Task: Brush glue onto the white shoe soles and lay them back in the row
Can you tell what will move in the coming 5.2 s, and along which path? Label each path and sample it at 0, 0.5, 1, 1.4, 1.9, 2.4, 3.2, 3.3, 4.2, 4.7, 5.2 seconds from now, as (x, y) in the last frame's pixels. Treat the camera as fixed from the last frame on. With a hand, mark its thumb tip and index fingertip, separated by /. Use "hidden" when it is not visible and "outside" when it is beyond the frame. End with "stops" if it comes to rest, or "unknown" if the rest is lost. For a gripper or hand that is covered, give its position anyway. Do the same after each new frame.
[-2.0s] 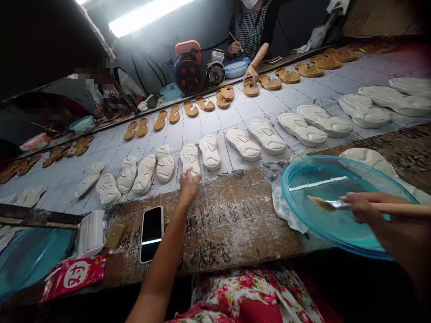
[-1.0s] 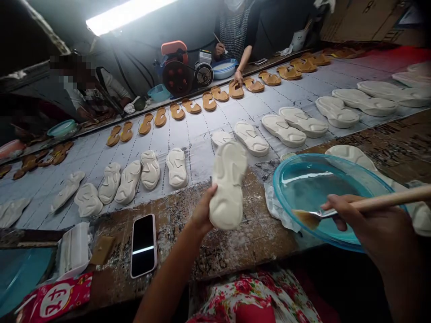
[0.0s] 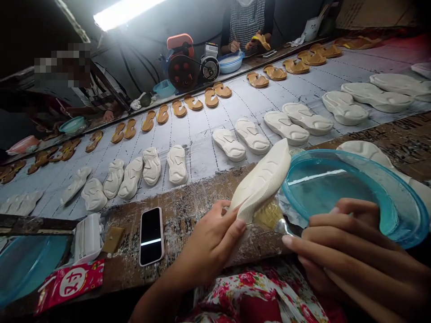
wooden-handled glue brush: (330, 260) (291, 300) (340, 268) (346, 282) (333, 302) (371, 235) (351, 218) (326, 259) (303, 290) (318, 289) (337, 246)
white shoe sole: (259, 190) (248, 188) (259, 204) (247, 197) (231, 188) (228, 186) (242, 199) (254, 200) (241, 183) (233, 198) (240, 197)
left hand: (244, 218)/(256, 216) (233, 194)/(253, 208) (231, 205)/(259, 217) (218, 195)/(248, 198) (210, 186)/(239, 179) (215, 181)/(238, 178) (228, 183)/(256, 186) (236, 183)/(264, 184) (235, 187)/(248, 190) (217, 179)/(249, 172) (214, 178)/(250, 170)
right hand: (299, 249)/(289, 245) (285, 291)/(272, 292) (294, 239)/(280, 235) (314, 260)/(301, 258) (316, 288)/(298, 278) (336, 221)/(331, 228) (323, 211)/(314, 213) (296, 246)/(284, 235) (291, 279)/(282, 265) (297, 271)/(286, 273) (308, 237)/(296, 224)

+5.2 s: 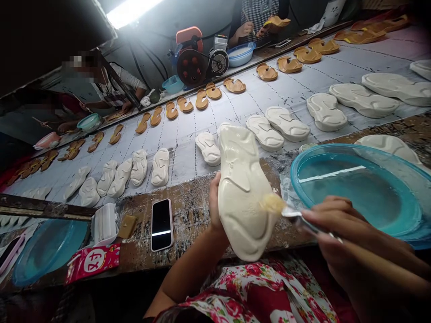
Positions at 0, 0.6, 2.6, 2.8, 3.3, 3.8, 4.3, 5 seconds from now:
wooden-handled glue brush: (337, 240) (351, 238) hidden (332, 259) (301, 287) (352, 217) (337, 259) (329, 255)
white shoe sole: (244, 191) (206, 177) (166, 164) stops
white shoe sole: (226, 128) (226, 128) (265, 211) (254, 190) (257, 189) (264, 201) (256, 188) (252, 176)
left hand: (219, 172)/(254, 165) (192, 168)/(209, 160) (241, 213)/(258, 236) (240, 218)/(256, 220) (239, 197)/(259, 212) (236, 203)/(261, 222) (224, 192)/(255, 200) (226, 182)/(250, 178)
right hand: (308, 230)/(297, 217) (335, 233)/(319, 221) unknown

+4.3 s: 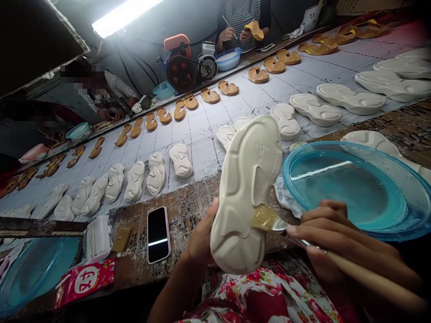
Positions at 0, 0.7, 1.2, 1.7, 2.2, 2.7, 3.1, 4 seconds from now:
wooden-handled glue brush: (333, 258) (325, 255) (376, 198) (366, 197) (311, 260) (313, 268) (280, 294) (321, 246)
white shoe sole: (246, 194) (242, 180) (207, 161) (240, 213) (252, 204) (249, 189) (215, 179) (236, 193)
left hand: (219, 197)/(250, 203) (221, 187)/(244, 180) (207, 185)/(217, 173) (229, 191)/(257, 196) (235, 184)/(267, 192) (242, 191)/(252, 190) (199, 175)/(216, 162) (208, 174)/(241, 163)
right hand: (310, 246)/(293, 240) (292, 247)/(280, 236) (345, 190)/(346, 193) (337, 194)/(341, 201) (283, 242)/(271, 242) (293, 252)/(279, 250) (302, 318)/(292, 277) (291, 240)/(282, 236)

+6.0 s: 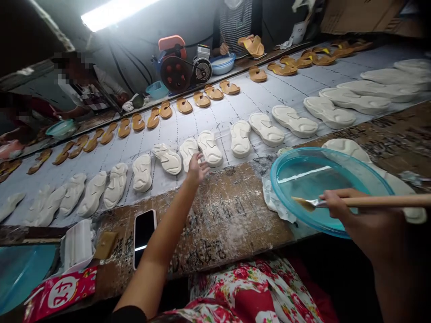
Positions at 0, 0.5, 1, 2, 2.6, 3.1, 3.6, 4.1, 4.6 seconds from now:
wooden-handled glue brush: (360, 202) (357, 185) (333, 216) (300, 276) (306, 286) (307, 279) (324, 293) (315, 266) hidden
white shoe sole: (210, 148) (211, 150) (245, 202) (242, 206) (241, 204) (237, 203) (225, 197) (226, 187) (197, 165)
left hand: (200, 154)/(204, 154) (213, 146)/(213, 146) (228, 195)/(248, 206) (229, 221)/(244, 224) (221, 202)/(246, 213) (214, 205)/(240, 211) (205, 195)/(232, 191) (208, 187)/(225, 181) (196, 185)/(207, 173)
right hand: (325, 195)/(323, 201) (309, 190)/(313, 198) (307, 203)/(298, 199) (278, 256)/(268, 253) (266, 299)/(257, 282) (269, 249)/(258, 248) (296, 264)/(284, 264) (275, 252)/(265, 248) unknown

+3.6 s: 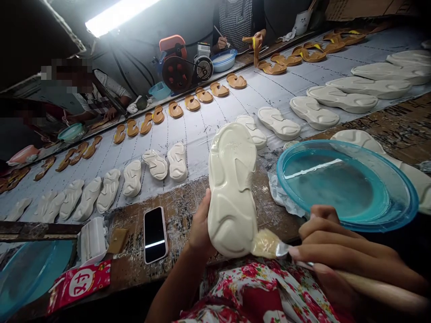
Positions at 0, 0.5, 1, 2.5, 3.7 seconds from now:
wooden-handled glue brush: (337, 277) (327, 253) hidden (310, 247) (302, 279)
white shoe sole: (232, 190) (233, 181) (203, 161) (244, 185) (228, 191)
left hand: (213, 189)/(240, 185) (215, 182)/(232, 175) (203, 180)/(213, 168) (236, 188)/(253, 188) (218, 174)/(244, 168)
right hand: (308, 251)/(295, 251) (286, 240)/(276, 237) unknown

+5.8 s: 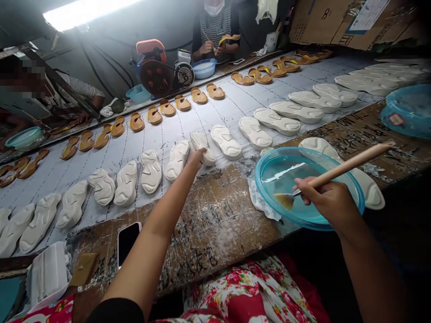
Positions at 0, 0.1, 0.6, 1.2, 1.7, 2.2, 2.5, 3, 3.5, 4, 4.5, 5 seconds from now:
wooden-handled glue brush: (333, 173) (334, 173) (285, 234) (283, 248) (263, 294) (289, 221) (270, 275) (284, 293) (275, 286) (317, 213) (313, 198) (261, 274)
white shoe sole: (203, 148) (205, 149) (221, 211) (216, 224) (217, 210) (218, 216) (210, 210) (198, 202) (200, 194) (191, 186) (199, 216) (215, 216)
left hand: (203, 143)/(204, 143) (205, 149)/(206, 147) (205, 206)/(228, 214) (204, 232)/(223, 244) (203, 213)/(226, 221) (199, 217)/(226, 229) (192, 212)/(221, 216) (181, 202)/(209, 196) (183, 197)/(210, 187) (181, 193)/(197, 182) (190, 199)/(216, 195) (198, 195)/(229, 196)
right hand: (294, 180)/(295, 192) (294, 180)/(297, 192) (268, 226)/(259, 216) (269, 235)/(256, 232) (249, 287)/(234, 276) (275, 223)/(258, 216) (238, 252)/(226, 247) (263, 270)/(252, 269) (255, 271)/(243, 262) (290, 206)/(285, 207) (292, 198)/(287, 206) (239, 257)/(227, 258)

